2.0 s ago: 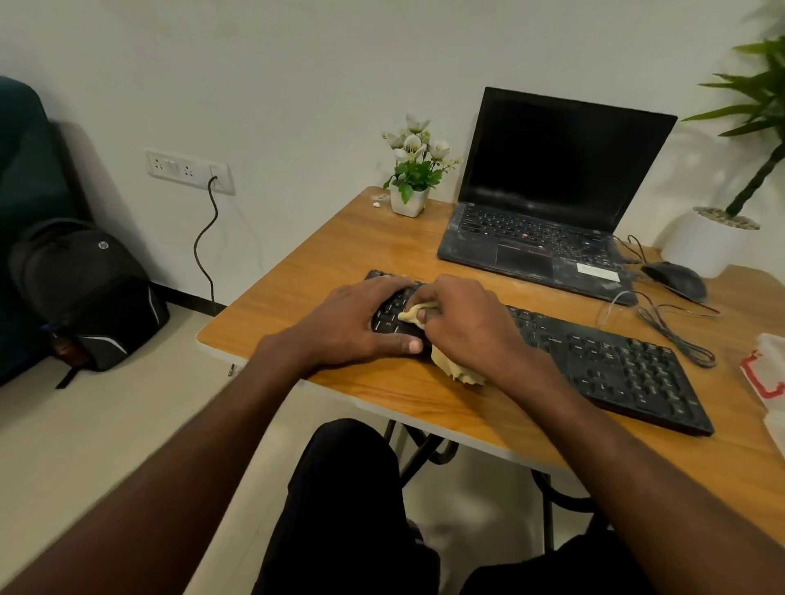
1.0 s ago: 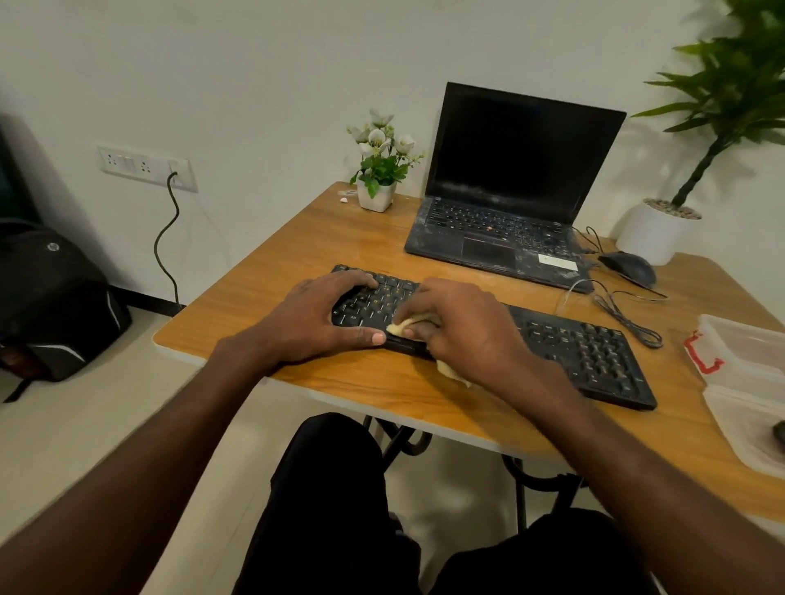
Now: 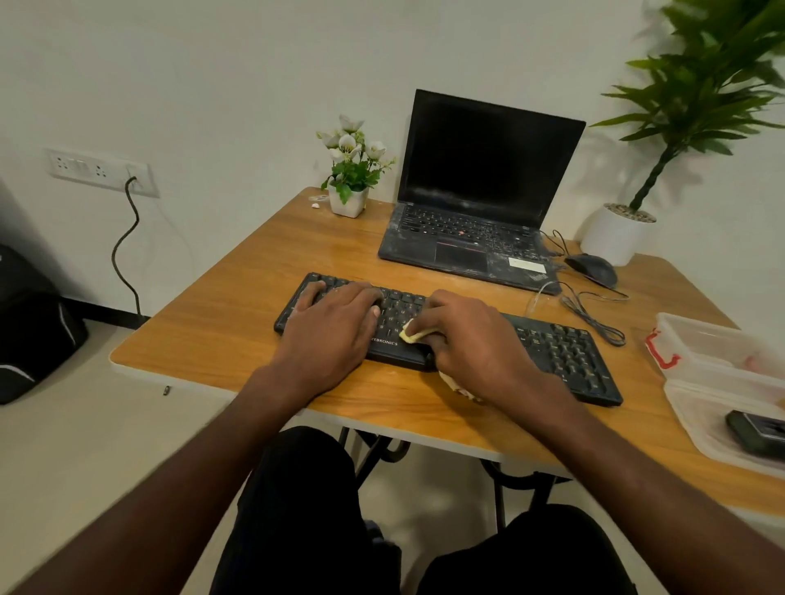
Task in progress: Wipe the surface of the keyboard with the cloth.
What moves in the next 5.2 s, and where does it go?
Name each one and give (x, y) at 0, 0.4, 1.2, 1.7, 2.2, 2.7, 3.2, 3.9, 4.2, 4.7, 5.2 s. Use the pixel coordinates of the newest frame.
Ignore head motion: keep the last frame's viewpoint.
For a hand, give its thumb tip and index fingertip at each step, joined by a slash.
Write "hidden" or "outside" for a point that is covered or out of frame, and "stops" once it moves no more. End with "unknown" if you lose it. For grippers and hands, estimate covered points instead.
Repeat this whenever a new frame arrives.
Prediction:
pale yellow cloth: (439, 362) (448, 354) (435, 343) (478, 366) (479, 374) (538, 374) (536, 394) (551, 409) (564, 405) (542, 394) (558, 383)
left hand: (372, 308)/(378, 300) (370, 306)/(376, 300) (372, 305)/(377, 301) (368, 305)/(376, 301) (370, 305)/(378, 300) (407, 309)/(406, 292) (460, 363)/(458, 334) stops
right hand: (422, 333)/(402, 325) (434, 328)/(416, 315) (442, 341)/(419, 332) (470, 336)/(444, 328) (481, 357)/(455, 339) (534, 345)/(515, 320) (525, 371)/(498, 355) (527, 367)/(514, 355) (552, 366)/(545, 352) (523, 358)/(521, 344) (557, 354)/(557, 344)

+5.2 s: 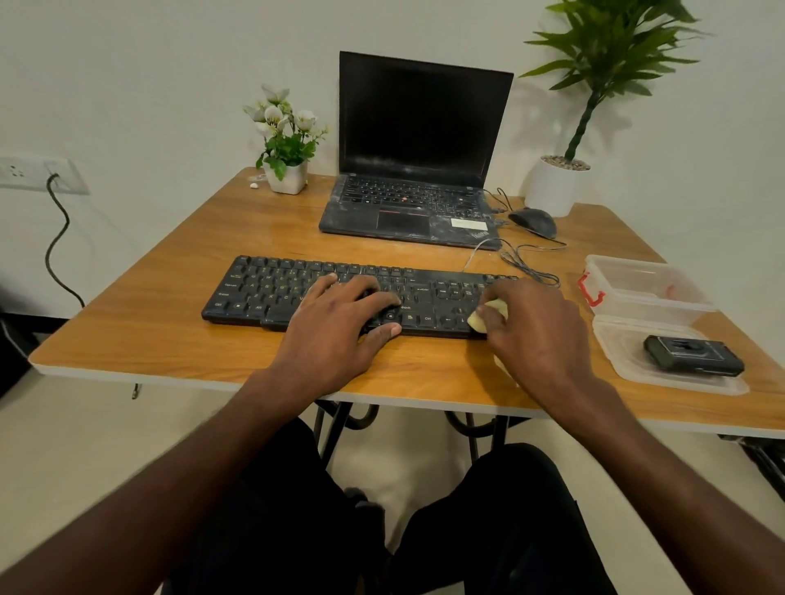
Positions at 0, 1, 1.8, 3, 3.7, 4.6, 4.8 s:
pale yellow cloth: (488, 329) (491, 328) (489, 330) (511, 331) (543, 363) (526, 378) (483, 339)
left hand: (395, 323)/(393, 296) (403, 328)/(390, 304) (429, 339)/(435, 313) stops
right hand: (485, 302)/(485, 293) (492, 321)/(470, 304) (487, 337)/(466, 319) (516, 322)/(494, 301) (522, 330)/(494, 317) (509, 331)/(498, 318) (486, 302)/(478, 279)

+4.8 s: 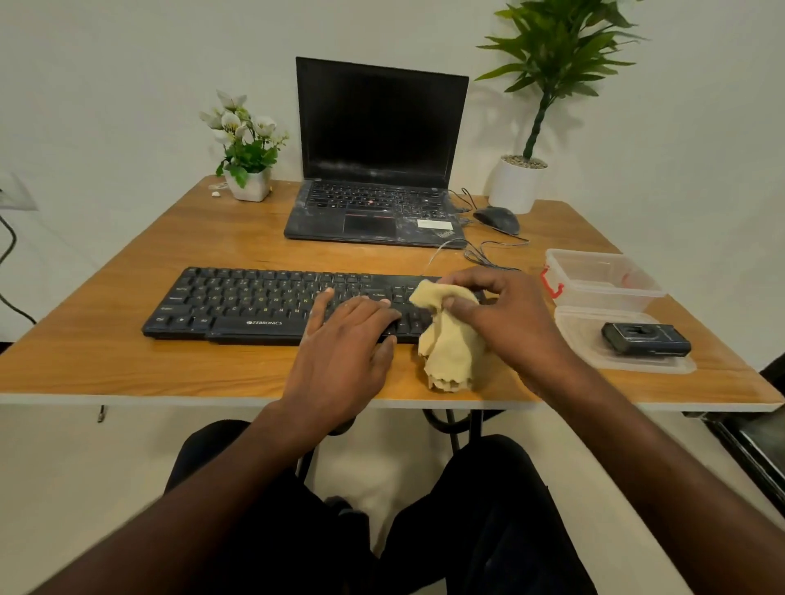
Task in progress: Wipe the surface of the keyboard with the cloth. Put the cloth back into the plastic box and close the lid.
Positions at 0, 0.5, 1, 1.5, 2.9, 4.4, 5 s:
pale yellow cloth: (446, 336) (399, 329) (409, 331) (584, 313) (594, 329) (594, 329) hidden
black wired keyboard: (316, 305) (316, 305) (316, 305) (316, 305) (316, 305) (380, 193) (368, 192)
left hand: (391, 338)/(398, 313) (378, 295)/(386, 301) (396, 312)/(398, 285) (547, 328)/(544, 303) (417, 288)/(414, 263) (315, 193)/(283, 171) (308, 188)/(289, 173)
right hand: (448, 300)/(439, 278) (417, 323)/(416, 276) (424, 306)/(428, 279) (637, 290)/(638, 286) (540, 274)/(527, 252) (459, 187)/(472, 183) (435, 184)/(439, 176)

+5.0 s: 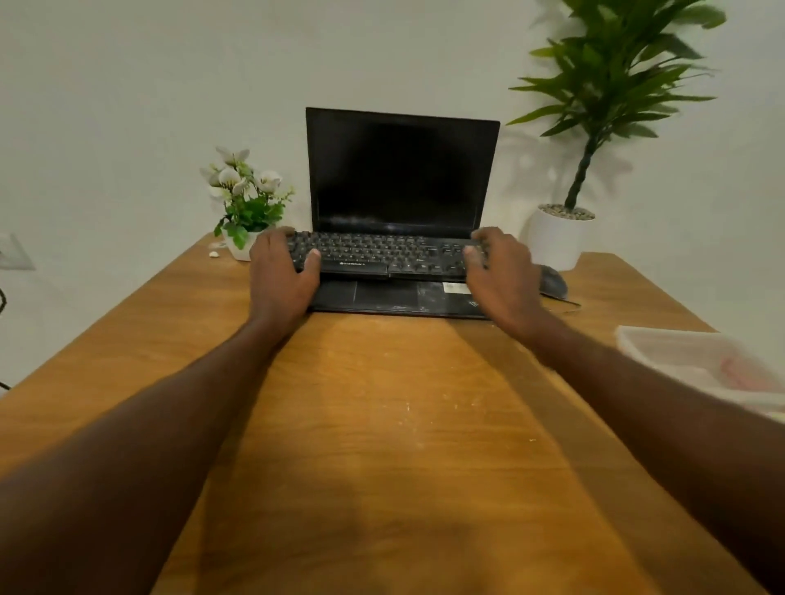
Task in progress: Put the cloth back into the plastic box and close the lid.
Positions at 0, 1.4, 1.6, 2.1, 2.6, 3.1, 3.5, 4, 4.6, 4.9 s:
pale yellow cloth: hidden (750, 438) (776, 436) (742, 364) outside stops
small black box: outside outside outside outside outside (755, 373) (717, 378) stops
clear plastic lid: (767, 488) (767, 488) (767, 488) (767, 488) (767, 488) (767, 488) (767, 488) (767, 488) outside outside
left hand: (314, 251)/(293, 234) (754, 475)/(697, 415) (723, 460)/(716, 430) (684, 355)/(674, 345) (688, 417)/(680, 404) (690, 417)/(679, 363) (687, 416)/(678, 364) (669, 405)/(645, 403) (726, 447)/(703, 472) (665, 350)/(675, 334)
right hand: (469, 245)/(472, 234) outside outside (777, 366)/(771, 351) outside (770, 398)/(744, 352) (746, 390)/(714, 367) outside/(763, 344) outside outside

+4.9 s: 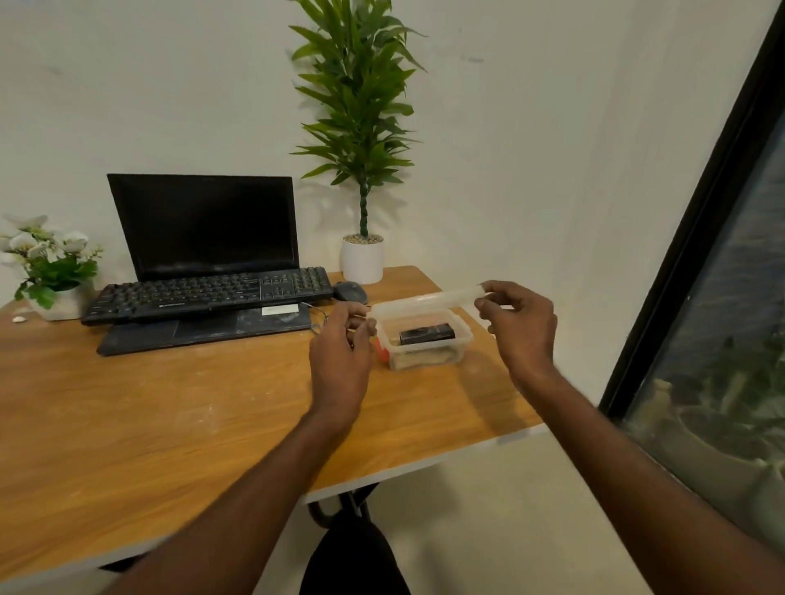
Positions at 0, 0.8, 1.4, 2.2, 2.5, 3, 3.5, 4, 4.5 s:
pale yellow cloth: (423, 356) (423, 356) (423, 356) (423, 356) (423, 356) (423, 356) (423, 356) (423, 356) (412, 329)
small black box: (427, 334) (427, 334) (427, 334) (427, 334) (427, 334) (427, 334) (427, 334) (427, 334) (416, 317)
clear plastic box with red latches: (423, 341) (423, 341) (414, 337) (408, 332) (411, 332) (408, 336) (409, 335) (407, 333) (410, 315)
clear plastic lid: (426, 303) (419, 320) (415, 321) (409, 317) (411, 318) (409, 322) (409, 321) (408, 319) (411, 304)
left hand: (367, 322)/(368, 310) (377, 331)/(377, 320) (381, 330)/(383, 330) (385, 330)/(377, 322) (387, 330)/(378, 324) (386, 333)/(370, 315) (391, 329)/(369, 316) (392, 331)/(368, 321) (386, 317)/(379, 310)
right hand: (480, 298)/(479, 284) (469, 328)/(469, 314) (468, 332)/(455, 321) (456, 330)/(460, 314) (456, 328)/(460, 312) (458, 317)/(460, 319) (459, 324)/(467, 309) (460, 321)/(469, 310) (456, 314)/(462, 308)

